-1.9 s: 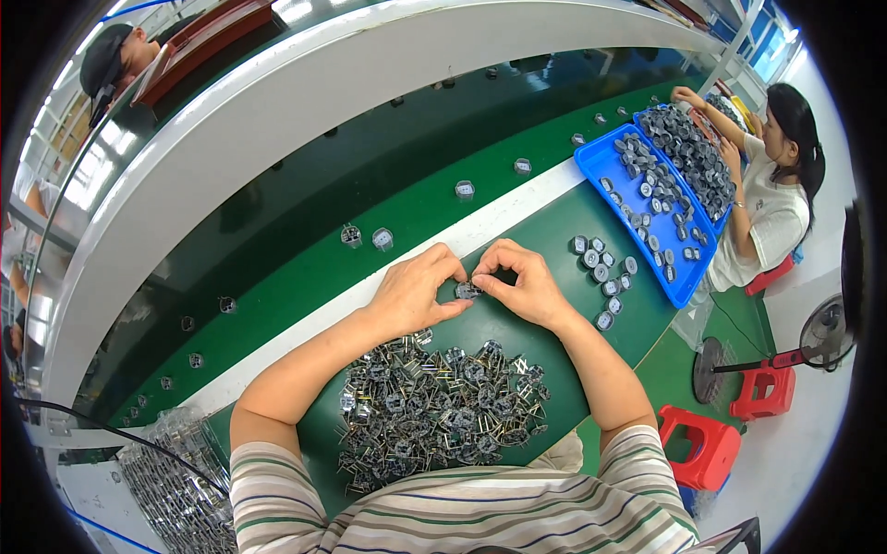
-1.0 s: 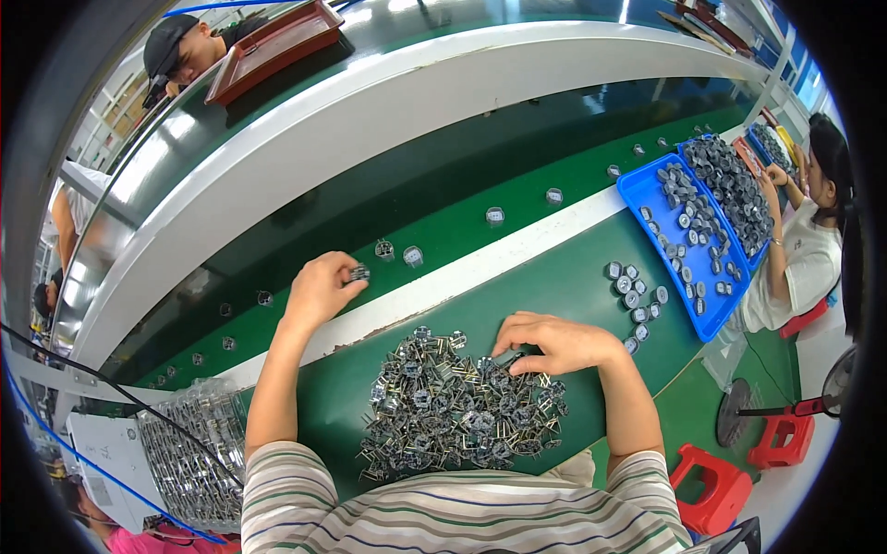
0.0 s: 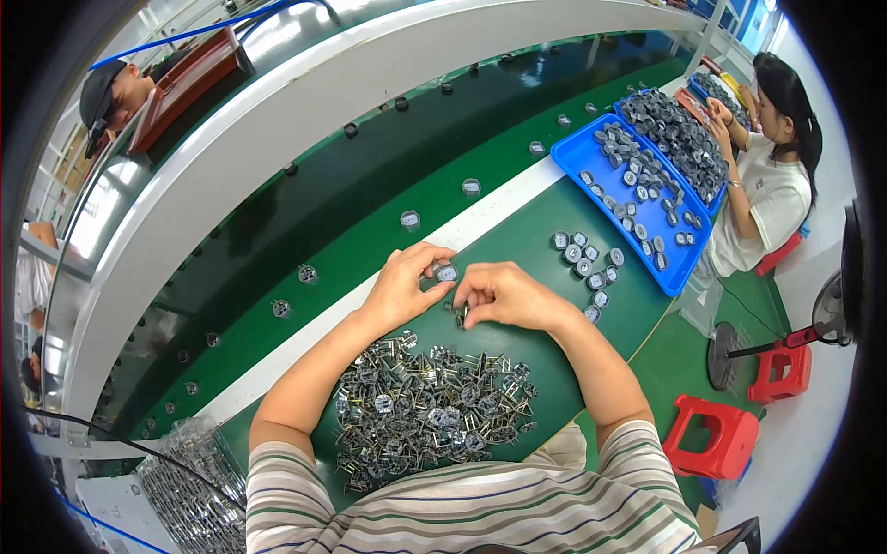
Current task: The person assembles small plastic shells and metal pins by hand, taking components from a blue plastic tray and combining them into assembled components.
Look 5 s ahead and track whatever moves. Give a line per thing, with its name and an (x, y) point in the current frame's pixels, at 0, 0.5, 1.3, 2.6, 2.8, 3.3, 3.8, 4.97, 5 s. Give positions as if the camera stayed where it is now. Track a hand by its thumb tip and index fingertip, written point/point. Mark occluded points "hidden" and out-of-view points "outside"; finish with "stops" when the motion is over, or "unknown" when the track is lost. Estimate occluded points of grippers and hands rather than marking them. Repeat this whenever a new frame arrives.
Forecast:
round grey plastic shell: (445, 273) (435, 274) (435, 278) (324, 240) (277, 284) stops
round grey plastic shell: (410, 220) (410, 220) (410, 220) (410, 220) (410, 220) (401, 281) (424, 287) (343, 234) (335, 243)
metal pin insert: (462, 314) (438, 311) (447, 276) (323, 237) (277, 283) stops
metal pin insert: hidden (453, 317) (455, 315) (458, 301) (463, 290) (456, 282) (442, 287) (344, 232) (335, 242)
left hand: (447, 288)/(451, 257) (452, 290)/(457, 262) (458, 291)/(450, 267) (354, 246)/(345, 230) (358, 256)/(357, 228) (430, 293)/(428, 274) (449, 300)/(441, 278) (374, 247)/(369, 221) (380, 247)/(377, 219)
right hand: (463, 323)/(462, 303) (475, 318)/(474, 310) (481, 268)/(486, 265) (463, 301)/(464, 297) (475, 282)/(474, 274) (478, 285)/(472, 281) (461, 282)/(471, 279) (469, 295)/(470, 290) (474, 280)/(476, 276)

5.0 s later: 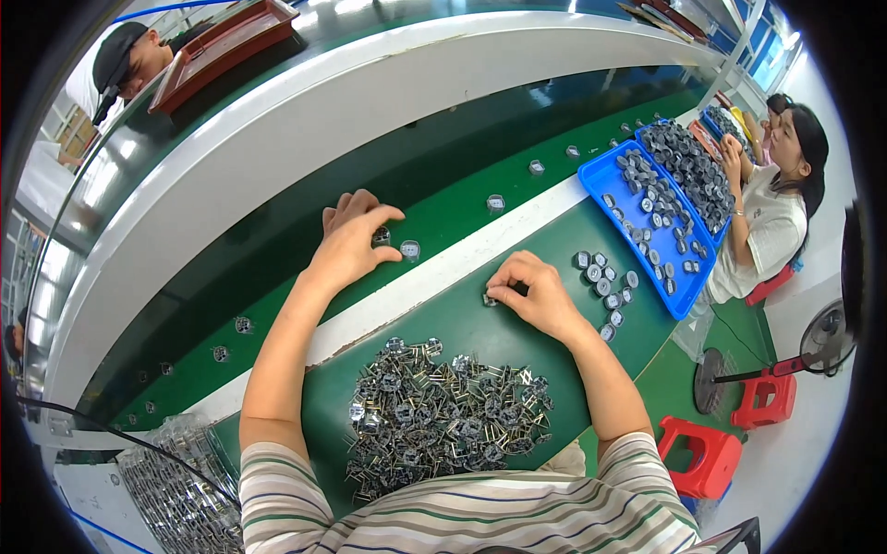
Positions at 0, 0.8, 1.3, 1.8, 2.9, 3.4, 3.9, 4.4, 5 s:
round grey plastic shell: (410, 251) (466, 302) (473, 301) (396, 237) (354, 279) stops
round grey plastic shell: (495, 204) (495, 204) (495, 204) (495, 204) (483, 287) (480, 291) (410, 229) (402, 235) (390, 245)
round grey plastic shell: (535, 166) (535, 166) (535, 166) (535, 166) (535, 166) (535, 166) (535, 166) (482, 200) (481, 282)
metal pin insert: (489, 299) (466, 302) (515, 301) (417, 236) (354, 278) stops
metal pin insert: hidden hidden hidden (482, 365) (497, 291) (478, 290) (409, 228) (401, 234) (390, 243)
metal pin insert: hidden hidden hidden hidden hidden hidden (462, 360) (468, 336) (490, 291)
left hand: (398, 251)/(397, 222) (465, 317)/(460, 294) (455, 318)/(452, 297) (384, 252)/(378, 231) (472, 300)/(469, 281) (475, 308)/(472, 284) (412, 240)/(404, 227) (467, 213)/(470, 197) (465, 295)/(463, 267)
right hand: (493, 292)/(496, 288) (473, 295)/(481, 291) (466, 298)/(475, 292) (466, 379)/(462, 360) (489, 287)/(498, 283) (483, 285)/(487, 279) (463, 375)/(464, 352) (461, 328)/(460, 327) (492, 284)/(496, 280)

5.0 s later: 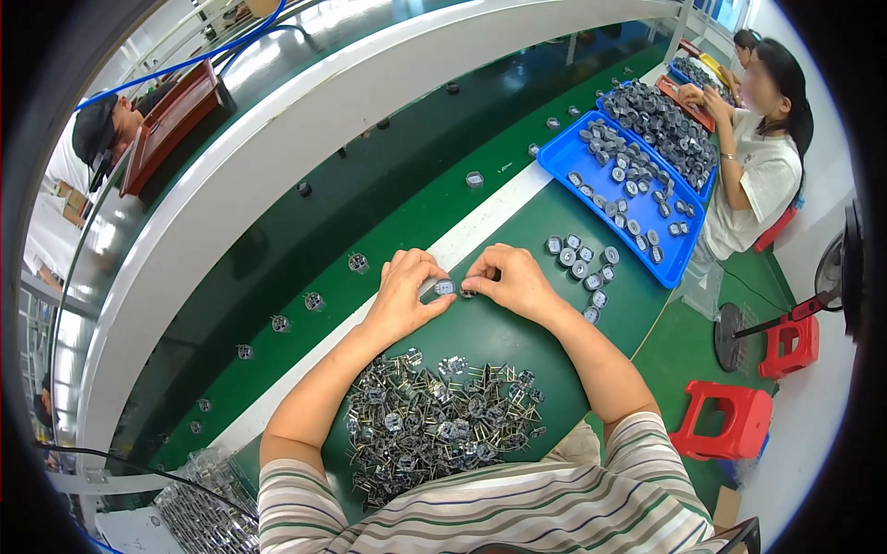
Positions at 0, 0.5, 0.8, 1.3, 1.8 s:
round grey plastic shell: (443, 288) (452, 295) (459, 295) (379, 247) (372, 253)
metal pin insert: (467, 292) (452, 295) (459, 293) (379, 244) (371, 252)
left hand: (447, 299)/(441, 273) (461, 312)/(448, 290) (465, 310)/(455, 288) (390, 257)/(378, 240) (443, 334)/(458, 286)
right hand: (471, 284)/(475, 280) (457, 288)/(463, 283) (460, 291)/(464, 284) (556, 242)/(552, 227) (470, 375)/(458, 361)

